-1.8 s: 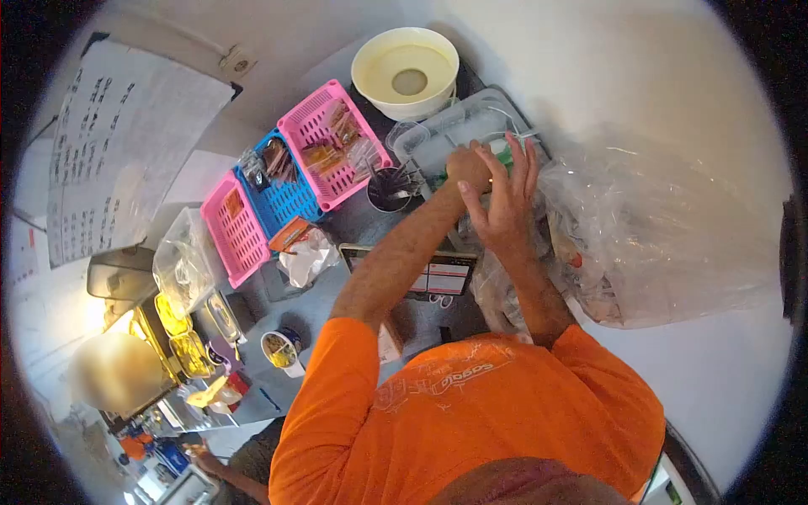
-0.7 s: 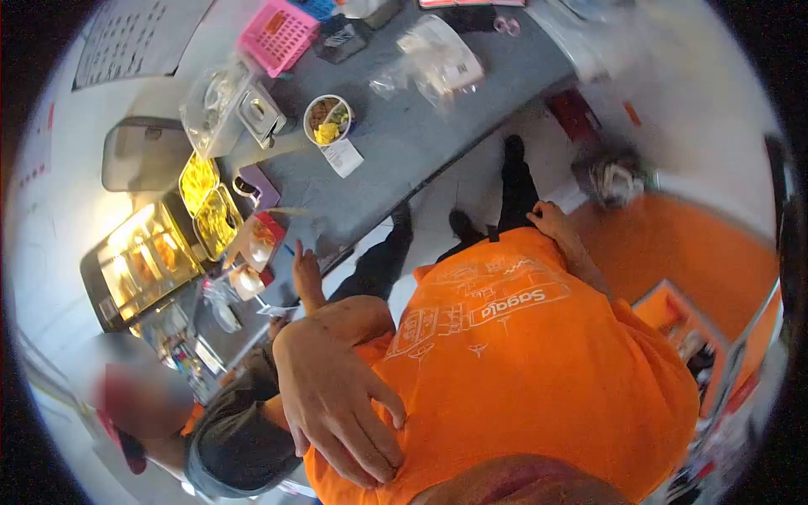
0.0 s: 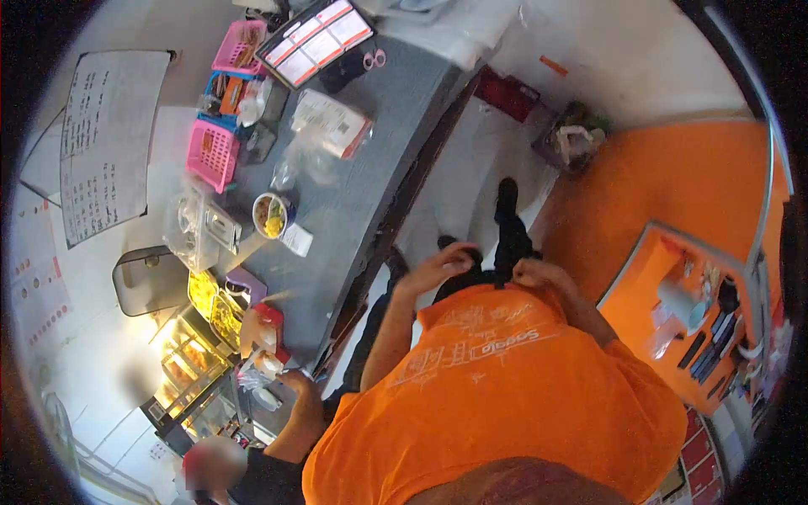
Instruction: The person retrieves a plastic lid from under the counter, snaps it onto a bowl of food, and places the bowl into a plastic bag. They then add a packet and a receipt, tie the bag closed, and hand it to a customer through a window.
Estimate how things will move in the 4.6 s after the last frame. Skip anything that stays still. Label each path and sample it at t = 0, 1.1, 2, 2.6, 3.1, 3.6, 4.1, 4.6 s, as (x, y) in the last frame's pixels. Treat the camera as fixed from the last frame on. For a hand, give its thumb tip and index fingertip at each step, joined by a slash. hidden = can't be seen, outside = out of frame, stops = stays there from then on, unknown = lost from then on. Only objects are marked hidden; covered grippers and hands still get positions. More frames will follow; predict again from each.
clear bag with red packets: hidden (453, 67) (457, 79) (453, 77) (451, 79) (449, 86) (459, 91) (456, 92)
clear bag with green and yellow packets: hidden hidden (419, 128) (419, 128) (419, 128) (418, 128) (412, 126) (400, 144)
left hand: (444, 322)/(457, 313) (417, 135)/(399, 132) (444, 133)/(427, 126) (468, 118)/(455, 106) (474, 114)/(457, 98) (413, 112)/(390, 106) (403, 129)/(384, 122) (384, 157)/(371, 158)
right hand: (511, 284)/(517, 281) (443, 91)/(448, 82) (461, 111)/(467, 98) (462, 95)/(469, 82) (468, 66)/(479, 49) (473, 71)/(479, 58) (455, 105)/(460, 92) (396, 136)/(385, 126)

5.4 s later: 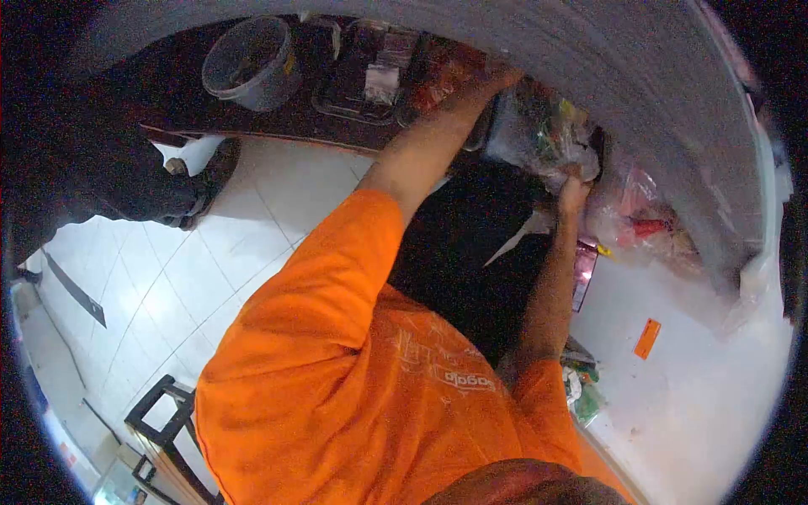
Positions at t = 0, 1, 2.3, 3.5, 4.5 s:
plastic sleeve of stacked lids: hidden hidden (516, 143) (483, 257) (490, 233)
clear bag with green and yellow packets: (543, 130) (522, 146) hidden (529, 143) (529, 143)
left hand: (539, 67)/(532, 49) (485, 150)/(497, 137) (455, 86)/(452, 70) (463, 262)/(493, 226) (446, 218)/(481, 167)
right hand: (573, 158)/(585, 158) (523, 155)/(542, 139) (595, 187)/(612, 169) (549, 279)/(545, 271) (616, 331)/(626, 318)

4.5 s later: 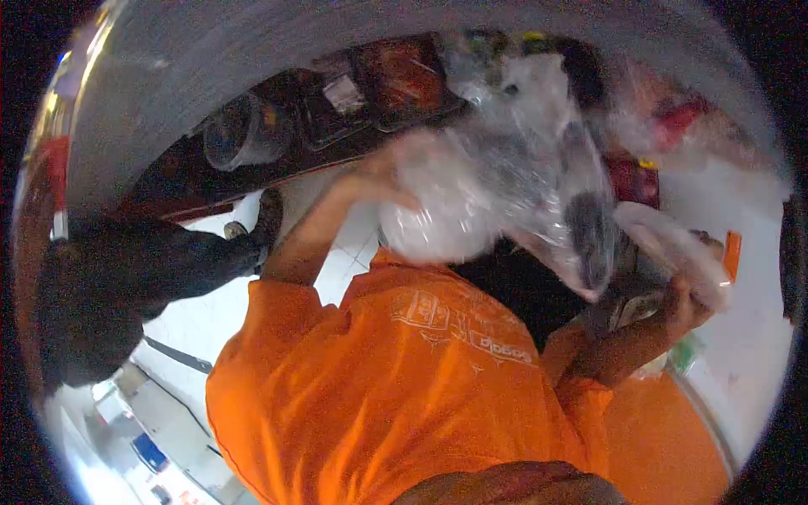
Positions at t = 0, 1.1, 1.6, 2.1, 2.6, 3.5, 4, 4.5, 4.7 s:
clear round plastic lid: (675, 252) (617, 192) (666, 206) (659, 196) (652, 189) (635, 181) (618, 179) (607, 178) (610, 180)
clear round plastic lid: hidden hidden hidden hidden hidden (629, 174) (613, 176) (604, 177) (606, 178)
left hand: (417, 208)/(436, 139) (532, 54)/(515, 7) (595, 242)/(625, 211) (599, 215)/(609, 200) (591, 201)/(601, 194) (585, 226)/(600, 214) (581, 247)/(595, 225) (577, 238)/(588, 223) (578, 238)/(589, 219)
right hand: (668, 271)/(680, 249) (616, 222)/(629, 210) (608, 226)/(628, 217) (612, 227)/(637, 214) (610, 221)/(630, 206) (595, 233)/(619, 214) (583, 238)/(604, 216) (583, 233)/(595, 214) (585, 228)/(597, 211)

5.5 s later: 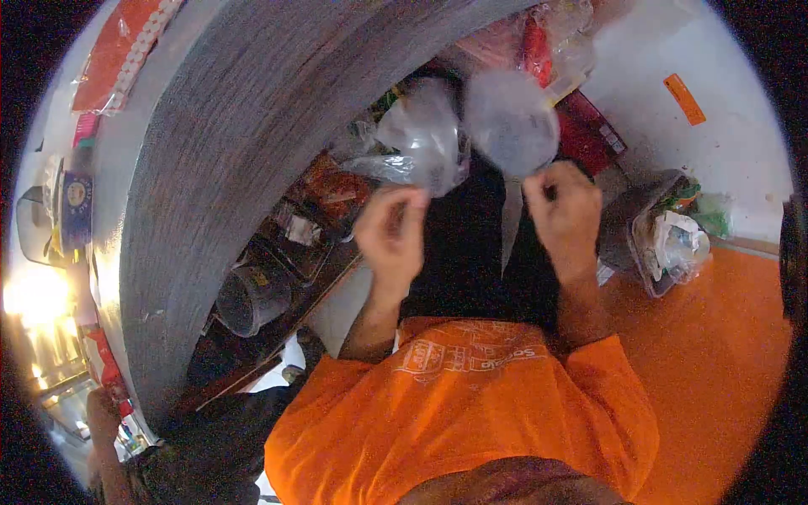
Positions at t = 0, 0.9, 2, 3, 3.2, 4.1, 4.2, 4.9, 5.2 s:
clear round plastic lid: (511, 121) (492, 257) (54, 231) (57, 215) (63, 205) (62, 210) (58, 212) (61, 220) (61, 220)
paper bowl of food: (74, 208) (74, 208) (74, 208) (56, 217) (62, 208) (67, 209) (63, 211) (61, 223) (61, 223)
small white printed receipt: hidden (61, 291) (59, 287) (38, 287) stops
left hand: (418, 202)/(417, 196) (424, 216)/(441, 194) (59, 286)/(74, 280) (44, 232)/(46, 223) (32, 208)/(39, 202) (50, 210)/(42, 194) (44, 210)/(39, 192) (74, 369)/(69, 362) (92, 401)/(82, 390)
right hand: (522, 179)/(535, 182) (520, 333)/(397, 205) (50, 274)/(42, 252) (42, 194)/(50, 176) (56, 175)/(73, 168) (65, 203)/(77, 176) (63, 203)/(73, 173) (60, 335)/(61, 321) (75, 311)/(75, 297)

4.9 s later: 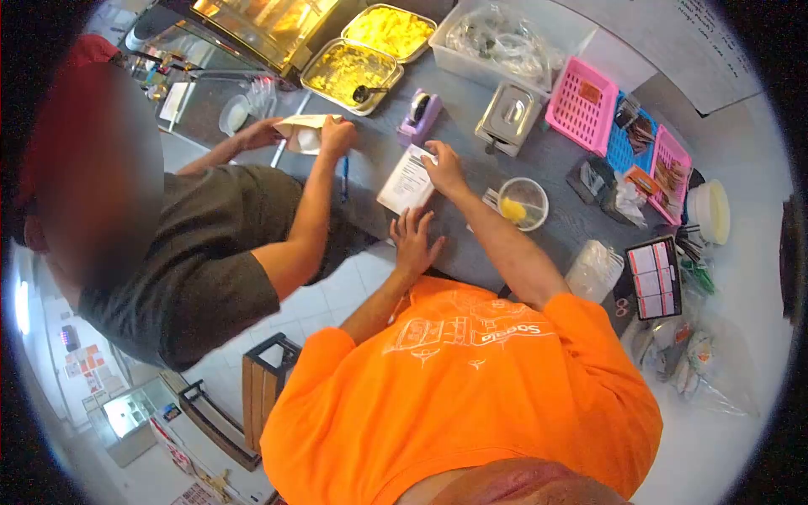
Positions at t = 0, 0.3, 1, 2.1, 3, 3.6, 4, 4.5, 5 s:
purple tape dispenser: (419, 116) (419, 116) (425, 102) (430, 103) (424, 106) (412, 106) stops
left hand: (444, 239)/(431, 214) (418, 245)/(408, 221) (403, 237)/(395, 218) (524, 227)/(515, 179) (432, 256)/(427, 225) (505, 257)/(515, 232) (515, 262)/(525, 233) (486, 251)/(492, 224) (414, 243)/(410, 225)
right hand: (421, 162)/(428, 152) (418, 133)/(426, 124) (436, 127)/(442, 130) (535, 235)/(542, 235) (434, 132)/(437, 135) (550, 210)/(556, 209) (561, 209)/(561, 209) (548, 194)/(552, 191) (405, 110)/(404, 119)

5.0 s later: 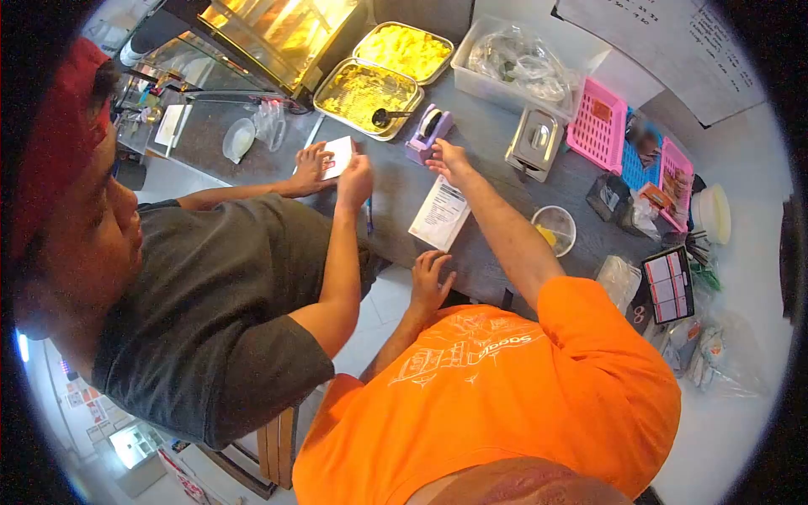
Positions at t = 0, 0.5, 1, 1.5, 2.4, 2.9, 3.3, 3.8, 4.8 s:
clear round plastic lid: (553, 231) (553, 231) (553, 231) (553, 234) (548, 248) (555, 252) (553, 249) stops
paper bowl of food: (552, 232) (552, 232) (552, 232) (554, 235) (548, 249) (555, 254) (553, 251) stops
small white printed receipt: (520, 235) (520, 235) (519, 242) (505, 222) (514, 229) (548, 249) (547, 245) (548, 249) (549, 257)
purple tape dispenser: (429, 133) (430, 132) (430, 132) (430, 132) (430, 132) (430, 132) (430, 132) (439, 111) (450, 114)
left hand: (454, 275)/(449, 257) (449, 275)/(444, 259) (515, 260)/(514, 246) (539, 223)/(542, 211) (517, 234)/(511, 223) (545, 256)/(544, 241) (540, 265)/(544, 244) (533, 267)/(534, 253) (541, 270)/(544, 257)
right hand: (435, 137)/(432, 146) (411, 160)/(414, 164) (523, 208)/(514, 205) (554, 209)/(559, 201) (567, 246)/(567, 242) (568, 264)/(576, 260) (473, 196)/(473, 192) (454, 134)/(455, 126) (560, 219)/(557, 224)

